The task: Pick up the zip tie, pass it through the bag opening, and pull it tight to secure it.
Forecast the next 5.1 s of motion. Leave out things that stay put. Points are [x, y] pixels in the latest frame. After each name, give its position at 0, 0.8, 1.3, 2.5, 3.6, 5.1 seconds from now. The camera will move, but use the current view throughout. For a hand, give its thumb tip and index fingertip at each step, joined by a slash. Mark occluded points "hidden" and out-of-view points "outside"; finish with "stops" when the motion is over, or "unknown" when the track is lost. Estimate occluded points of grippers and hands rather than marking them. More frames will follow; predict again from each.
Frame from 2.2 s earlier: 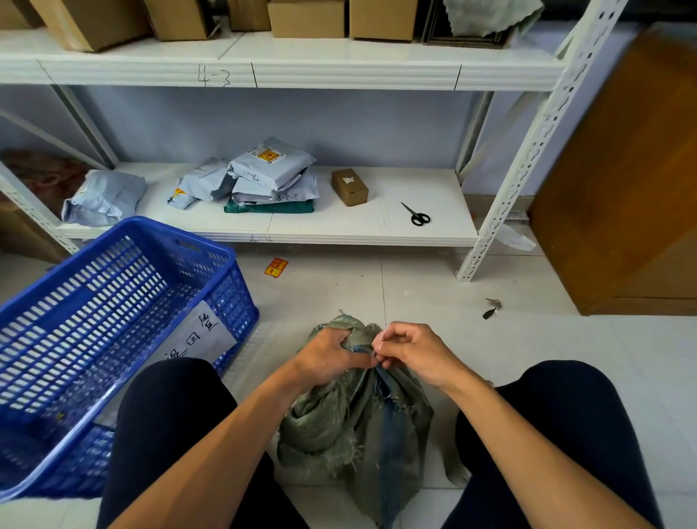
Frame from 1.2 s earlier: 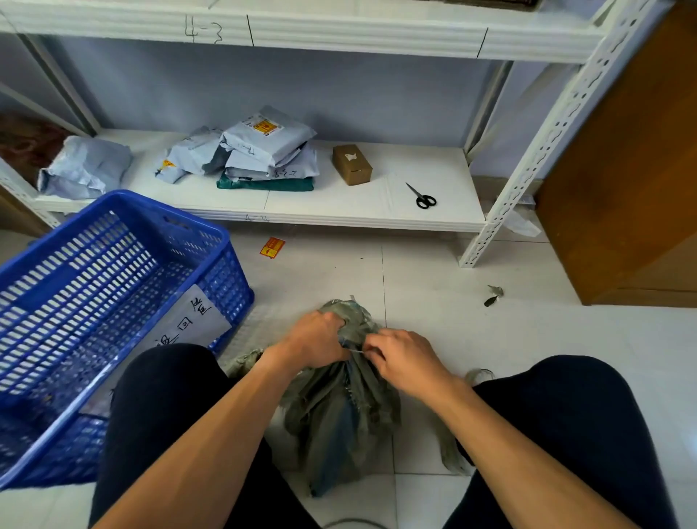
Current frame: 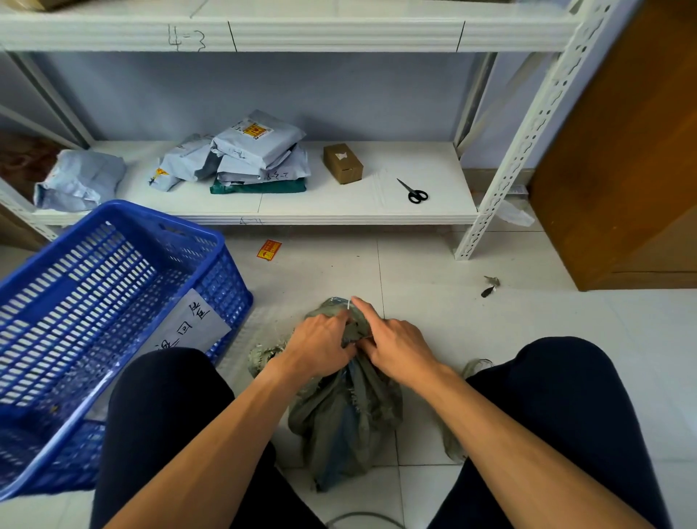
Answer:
white zip tie: [350, 307] [359, 350] [359, 313] [355, 348] [362, 341] [363, 344]
left hand: [354, 339]/[349, 313] [347, 349]/[352, 324] [342, 337]/[350, 329] [333, 340]/[337, 335] [357, 330]/[351, 349] [349, 325]/[348, 338]
right hand: [363, 338]/[354, 292] [377, 341]/[372, 337] [369, 313]/[372, 307] [367, 337]/[374, 351] [375, 314]/[372, 322] [368, 324]/[357, 328]

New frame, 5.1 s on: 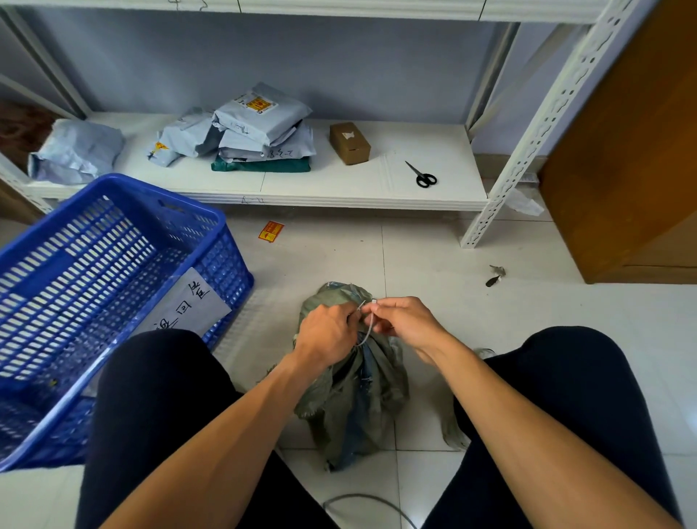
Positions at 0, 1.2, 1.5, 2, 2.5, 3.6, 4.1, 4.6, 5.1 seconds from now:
green woven bag: [351, 380] [351, 380] [352, 379] [357, 381] [358, 381] [359, 384] [359, 383] [350, 376] [347, 351]
white zip tie: [368, 329] [368, 333] [370, 335] [375, 334] [377, 337] [370, 320] [372, 317] [363, 295] [353, 280]
left hand: [354, 310]/[352, 322] [357, 309]/[356, 321] [356, 312]/[355, 322] [368, 314]/[363, 316] [372, 314]/[372, 314] [368, 335]/[361, 311] [371, 322]/[365, 315] [354, 311]/[357, 313] [350, 277]/[352, 281]
right hand: [374, 309]/[362, 313] [369, 316]/[365, 325] [367, 317]/[368, 326] [382, 309]/[377, 322] [382, 313]/[378, 321] [382, 296]/[383, 313] [377, 309]/[373, 326] [365, 307]/[361, 310] [364, 309]/[357, 296]

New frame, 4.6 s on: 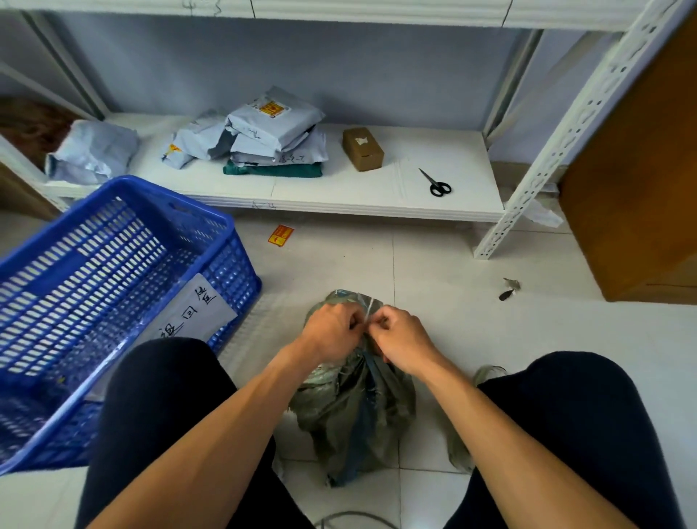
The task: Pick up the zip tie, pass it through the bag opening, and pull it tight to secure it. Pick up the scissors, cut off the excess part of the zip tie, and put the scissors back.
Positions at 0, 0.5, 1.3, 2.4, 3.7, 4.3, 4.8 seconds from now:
green woven bag: [354, 395] [351, 368] [369, 273] [369, 260] [358, 382] [350, 439] [361, 420]
white zip tie: [369, 310] [359, 293] [359, 214] [360, 217] [349, 300] [335, 310] [344, 317]
black-handled scissors: [436, 184] [436, 184] [436, 184] [438, 196] [377, 318] [380, 332] [385, 339]
left hand: [360, 326]/[362, 329] [356, 290]/[358, 295] [359, 223]/[361, 227] [364, 226]/[365, 230] [352, 308]/[362, 312] [339, 318]/[345, 329] [348, 325]/[352, 336]
right hand: [371, 324]/[366, 327] [370, 325]/[363, 310] [422, 216]/[430, 205] [436, 204]/[452, 204] [371, 337]/[386, 341] [372, 346]/[388, 360] [378, 352]/[391, 359]

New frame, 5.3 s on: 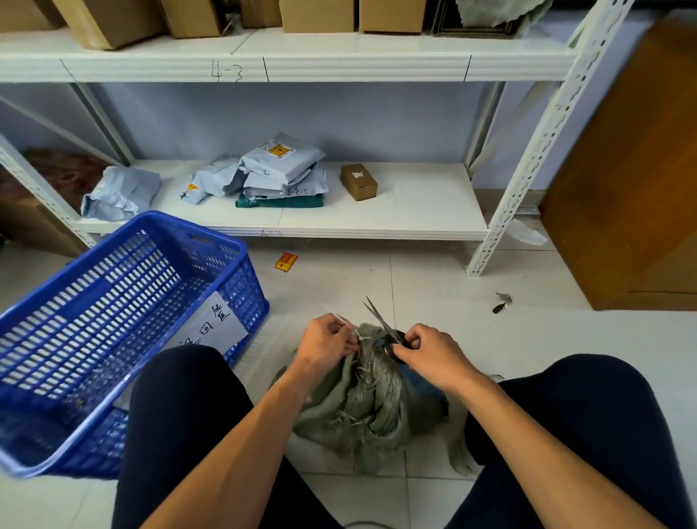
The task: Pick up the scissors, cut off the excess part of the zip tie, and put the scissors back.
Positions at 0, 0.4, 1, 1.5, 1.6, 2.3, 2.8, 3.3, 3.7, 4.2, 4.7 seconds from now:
green woven bag: [368, 398] [365, 392] [362, 394] [362, 393] [362, 394] [362, 392] [361, 391] [360, 391] [358, 392] stops
white zip tie: [348, 326] [351, 334] [361, 328] [364, 327] [364, 328] [363, 326] [374, 333] stops
black-handled scissors: [390, 330] [396, 342] [391, 344] [388, 341] [388, 342] [390, 341] [389, 343] [386, 343] stops
left hand: [347, 325]/[350, 331] [343, 319]/[346, 334] [359, 317]/[358, 328] [364, 316]/[363, 325] [364, 315]/[363, 326] [359, 311]/[358, 316] [369, 342]/[380, 356] [363, 333]/[383, 356] [363, 333]/[373, 354] stops
right hand: [389, 345]/[402, 345] [394, 355]/[407, 335] [384, 356]/[398, 333] [382, 354]/[396, 332] [381, 354]/[396, 332] [381, 352]/[400, 358] [382, 346]/[389, 364] [381, 346]/[387, 364] [379, 347]/[387, 365] [374, 349]/[382, 369] [375, 342]/[380, 367]

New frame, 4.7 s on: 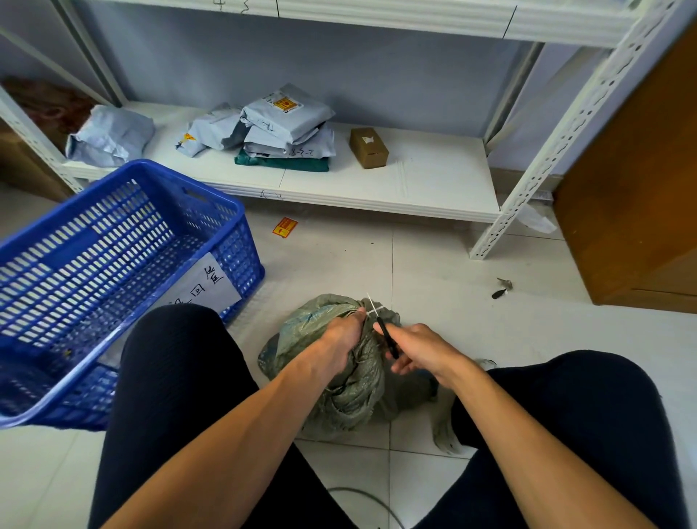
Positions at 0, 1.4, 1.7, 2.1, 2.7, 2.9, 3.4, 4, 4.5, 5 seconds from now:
green woven bag: [346, 369] [346, 364] [345, 363] [346, 368] [349, 366] [347, 361] [351, 355] [349, 349] [349, 328] [359, 272]
white zip tie: [372, 311] [370, 308] [369, 307] [370, 312] [375, 305] [369, 302] [371, 296] [374, 290] [368, 245] [362, 208]
black-handled scissors: [382, 325] [379, 317] [379, 317] [378, 313] [372, 312] [367, 314] [386, 296] [384, 301] [395, 272] [409, 216]
left hand: [364, 309]/[368, 331] [367, 304]/[365, 328] [364, 302]/[364, 325] [370, 308]/[373, 328] [386, 304]/[360, 316] [381, 312]/[368, 321] [380, 270]/[358, 293] [380, 290]/[366, 303] [398, 278]/[385, 293] [380, 216]/[364, 231]
right hand: [375, 321]/[378, 347] [375, 319]/[376, 344] [374, 320]/[376, 342] [374, 317]/[373, 338] [380, 335]/[381, 334] [375, 337]/[381, 325] [397, 309]/[403, 303] [392, 302]/[406, 297] [406, 286]/[398, 291] [417, 221]/[411, 223]

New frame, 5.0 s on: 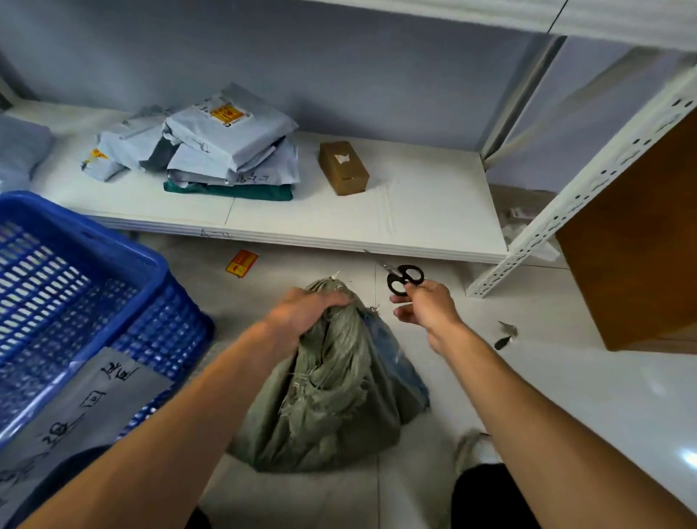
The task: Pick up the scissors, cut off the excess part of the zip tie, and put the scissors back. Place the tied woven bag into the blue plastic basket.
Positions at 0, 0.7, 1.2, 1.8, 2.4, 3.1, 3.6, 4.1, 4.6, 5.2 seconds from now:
green woven bag: [330, 382] [336, 328] [333, 328] [336, 344] [321, 434] outside outside outside outside outside
white zip tie: [333, 278] [335, 255] [339, 259] [346, 271] [337, 347] [336, 455] hidden hidden hidden hidden
black-handled scissors: [399, 276] [414, 234] [404, 226] [407, 233] stops
left hand: [359, 297]/[336, 308] [352, 282]/[325, 271] [354, 289]/[329, 276] [358, 306]/[348, 301] [348, 374]/[344, 366] outside/[295, 481] outside/[329, 499] [253, 481]/[236, 397] [305, 516]/[301, 479] [337, 511]/[330, 481]
right hand: [409, 286]/[401, 286] [413, 247]/[407, 247] [398, 236]/[398, 239] [371, 268]/[366, 276] [346, 377]/[345, 370] outside/[351, 482] outside/[360, 459] [347, 490]/[358, 464] [314, 474]/[338, 461] [315, 479]/[340, 470]

